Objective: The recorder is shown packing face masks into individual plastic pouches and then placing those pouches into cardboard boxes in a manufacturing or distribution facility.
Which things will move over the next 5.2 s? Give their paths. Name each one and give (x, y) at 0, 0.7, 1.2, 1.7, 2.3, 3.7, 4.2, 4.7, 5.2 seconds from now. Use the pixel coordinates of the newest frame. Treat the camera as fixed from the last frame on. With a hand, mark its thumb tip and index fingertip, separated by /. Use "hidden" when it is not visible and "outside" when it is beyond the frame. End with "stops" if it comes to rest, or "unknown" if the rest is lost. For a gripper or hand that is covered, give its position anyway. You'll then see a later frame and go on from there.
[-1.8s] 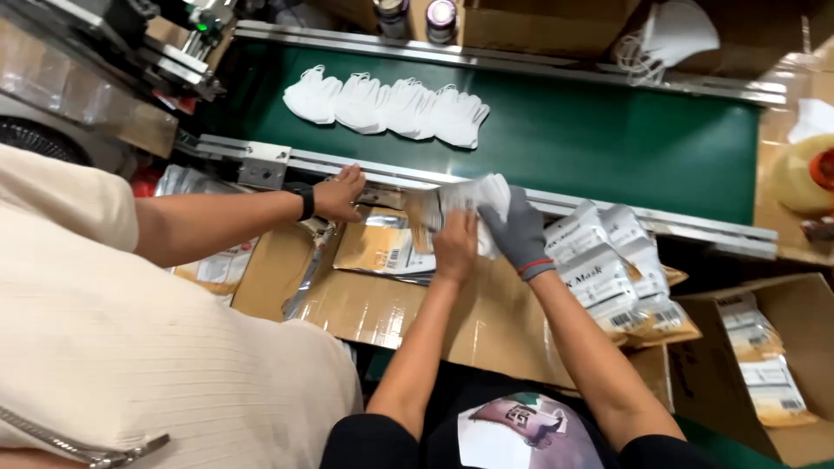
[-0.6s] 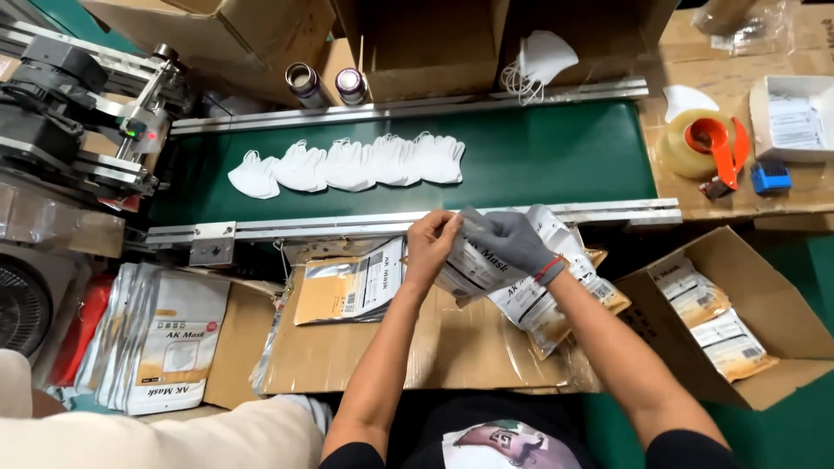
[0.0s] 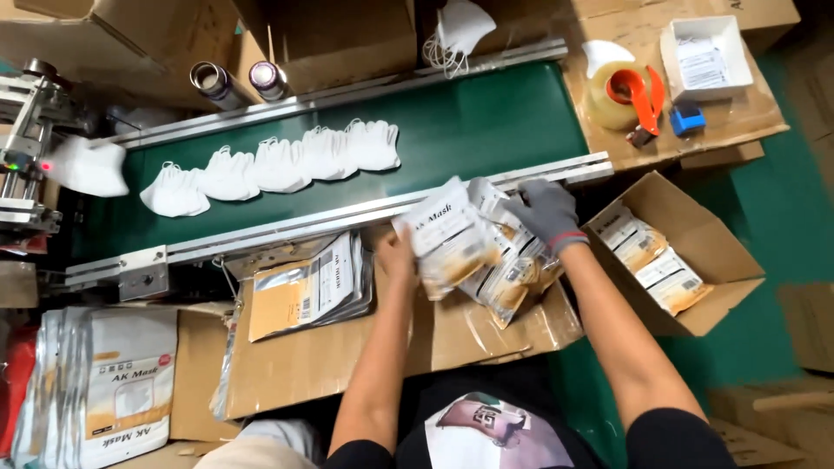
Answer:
pile of filled mask pouches: (511, 258) (483, 246) (667, 170) (675, 243) (630, 268) (659, 228) stops
stack of white face masks: (369, 146) (369, 146) (369, 146) (369, 146) (369, 146) (369, 146) (491, 120) (483, 146) (410, 173)
left hand: (408, 225)/(397, 232) (489, 267)/(455, 246) (648, 258)/(642, 185) (633, 240)/(642, 223) (573, 284)/(588, 264) (393, 168)/(393, 160) (404, 140)/(402, 135) (394, 151)/(384, 148) (406, 173)/(400, 147)
right hand: (508, 196)/(520, 197) (450, 244)/(481, 224) (632, 194)/(666, 170) (646, 252)/(649, 249) (620, 295)/(631, 268) (546, 112)/(572, 125) (473, 122)/(485, 112) (483, 128)/(496, 104) (418, 153)/(419, 117)

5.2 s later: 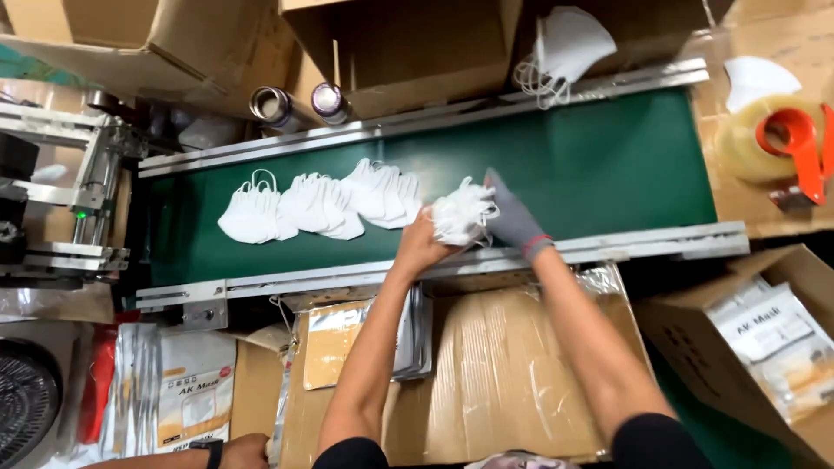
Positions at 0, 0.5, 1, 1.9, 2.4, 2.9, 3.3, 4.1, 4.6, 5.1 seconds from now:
stack of white face masks: (463, 214) (438, 238) (456, 232) (506, 264) (492, 300) (457, 296) (428, 343) hidden hidden hidden
AK Mask plastic pouch: hidden hidden (361, 339) (361, 339) (366, 331) (369, 308) (399, 316) (437, 269) (431, 331) (428, 303)
left hand: (456, 241)/(452, 210) (426, 241)/(419, 221) (463, 230)/(449, 214) (423, 316)/(422, 311) (406, 301)/(407, 300) (409, 298)/(402, 298) (413, 306)/(413, 305) (442, 295)/(463, 299) (405, 286)/(405, 282) (400, 262)/(402, 262)
right hand: (472, 221)/(477, 174) (487, 224)/(482, 219) (489, 225)/(484, 205) (535, 243)/(539, 220) (525, 276)/(521, 256) (493, 259)/(480, 249) (457, 296)/(463, 271) (459, 284)/(455, 258) (445, 319)/(455, 281) (458, 326)/(457, 317)

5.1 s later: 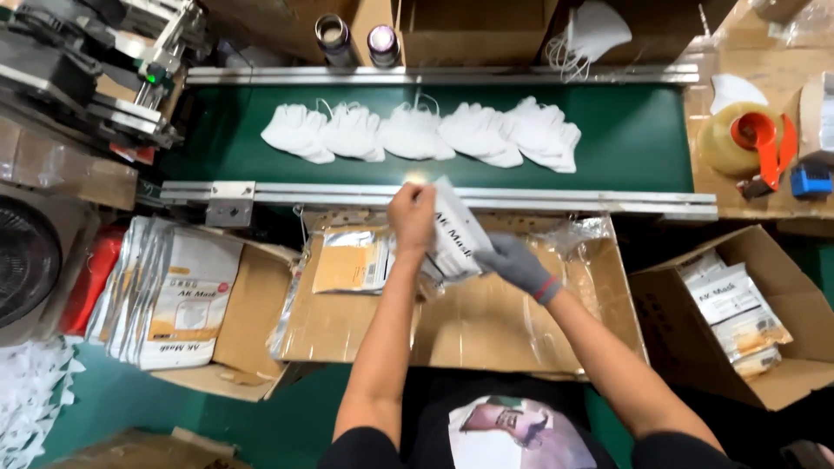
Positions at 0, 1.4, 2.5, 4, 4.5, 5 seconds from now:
AK Mask plastic pouch: (450, 237) (524, 262) stops
stack of white face masks: (542, 134) (542, 86) (444, 97) outside (514, 73) (496, 159)
single white face mask: hidden hidden hidden (603, 45) (585, 37) (585, 37)
AK Mask plastic pouch: (358, 263) (358, 263) (358, 263) (358, 263) (358, 263) (376, 252)
left hand: (437, 189)/(436, 193) (474, 153)/(472, 159) (436, 167)/(425, 157) (510, 132)/(504, 128) (497, 172)/(493, 152) (417, 248)/(417, 251)
right hand: (477, 253)/(474, 252) (531, 147)/(537, 139) (464, 162)/(461, 141) (614, 60)/(611, 60) (490, 178)/(494, 140) (524, 185)/(532, 165)

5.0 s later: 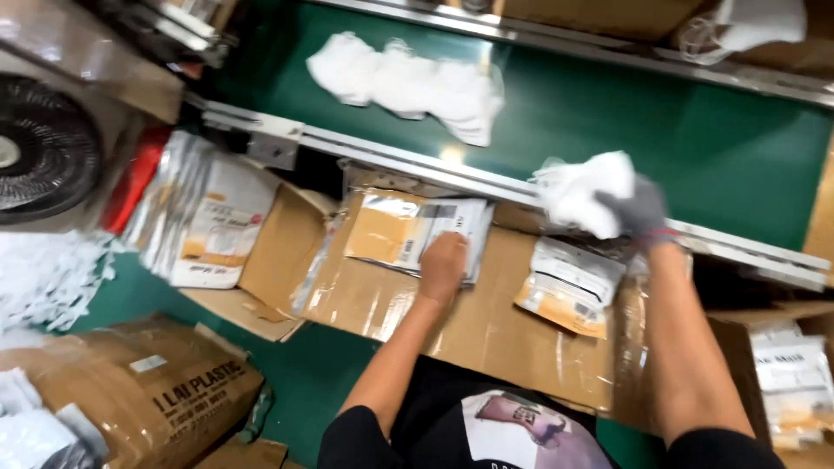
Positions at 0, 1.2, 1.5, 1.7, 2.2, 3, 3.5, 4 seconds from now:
stack of white face masks: (586, 193) (431, 239) (724, 99) (573, 202) (529, 195) (537, 224) hidden hidden
AK Mask plastic pouch: (414, 234) (397, 254) (415, 232) (409, 236) (421, 227) (559, 161) (530, 240) (535, 283)
left hand: (459, 245)/(458, 247) (557, 160)/(559, 132) (460, 225)/(462, 222) (450, 243)/(440, 237) (447, 234)/(443, 231) (520, 234)/(507, 209) (520, 262)/(514, 246) (536, 248)/(529, 246)
right hand: (606, 201)/(624, 178) (468, 241)/(487, 224) (738, 156)/(716, 112) (583, 206)/(588, 187) (541, 207)/(532, 197) (560, 221)/(562, 200) (525, 257)/(520, 247) (542, 257)/(543, 250)

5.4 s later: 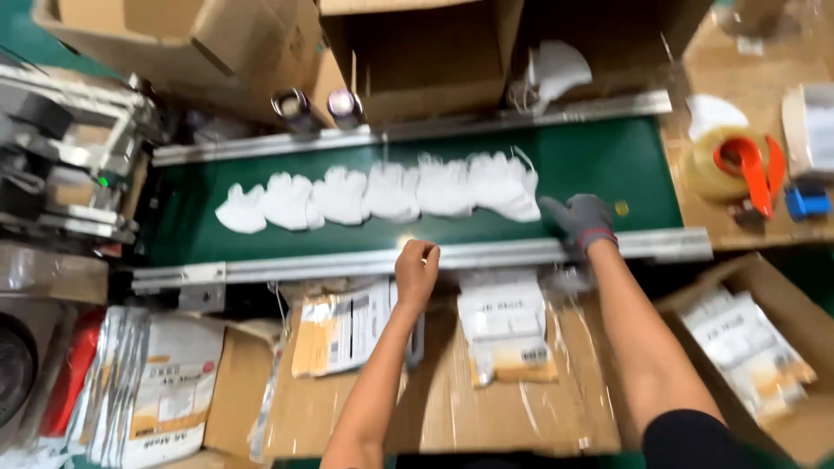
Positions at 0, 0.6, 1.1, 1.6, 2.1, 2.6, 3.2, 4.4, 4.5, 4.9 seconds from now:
stack of white face masks: (503, 185) (491, 180) (440, 181) (450, 207) (433, 184) (404, 207) (428, 217) (451, 226) (454, 246) (422, 267)
AK Mask plastic pouch: (349, 328) (349, 328) (349, 328) (349, 328) (349, 328) (349, 328) (349, 328) (348, 327) (356, 334) (361, 314)
left hand: (436, 249)/(434, 248) (484, 199)/(481, 197) (470, 210)/(462, 206) (414, 209)/(406, 206) (458, 216)/(451, 205) (408, 225)/(399, 211) (433, 236)/(416, 199) (376, 323)/(373, 326) (379, 320)/(376, 318) (387, 305)/(386, 300)
right hand: (540, 198)/(564, 209) (501, 177)/(504, 169) (452, 188)/(455, 181) (462, 208)/(467, 197) (457, 193)/(459, 180) (435, 226)/(430, 196) (432, 231)/(440, 188) (460, 236)/(457, 227) (465, 247)/(464, 236) (437, 268)/(428, 264)

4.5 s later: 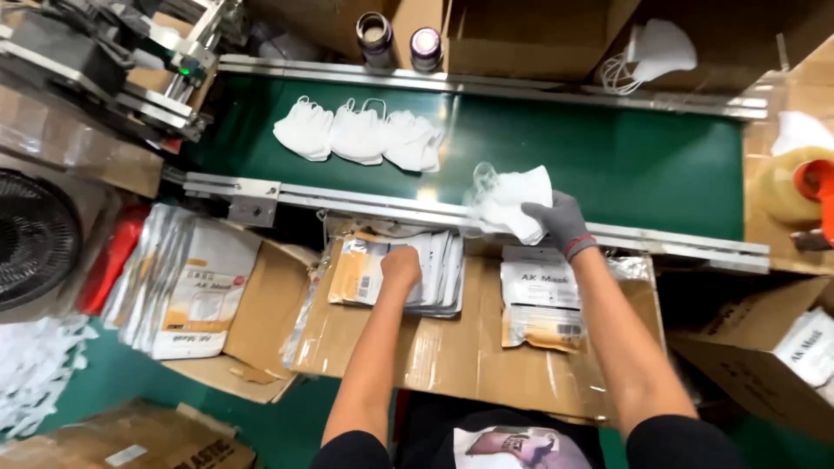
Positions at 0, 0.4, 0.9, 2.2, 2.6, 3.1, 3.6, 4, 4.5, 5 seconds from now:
stack of white face masks: (512, 203) (476, 217) (471, 233) hidden hidden hidden hidden hidden hidden hidden
AK Mask plastic pouch: (388, 271) (401, 251) (412, 241) (510, 212) (502, 272) (532, 301) (542, 267) (569, 262) (552, 285) (552, 285)
stack of white face masks: (412, 141) (412, 141) (412, 141) (412, 141) (412, 141) (412, 141) (412, 141) (412, 141) (412, 141) (578, 122)
left hand: (413, 262)/(409, 260) (427, 249)/(426, 244) (447, 239)/(447, 239) (490, 246)/(515, 221) (496, 241)/(495, 226) (524, 251)/(512, 248) (490, 225)/(483, 221) (556, 366)/(560, 338) (467, 162)/(466, 157) (473, 141)/(473, 139)
right hand: (524, 206)/(524, 195) (492, 220)/(482, 216) (462, 239)/(475, 216) (510, 221)/(513, 193) (543, 245)/(548, 239) (531, 266)/(527, 256) (558, 292)/(571, 271) (586, 272)/(601, 258) (535, 150)/(575, 158) (573, 156)/(575, 147)

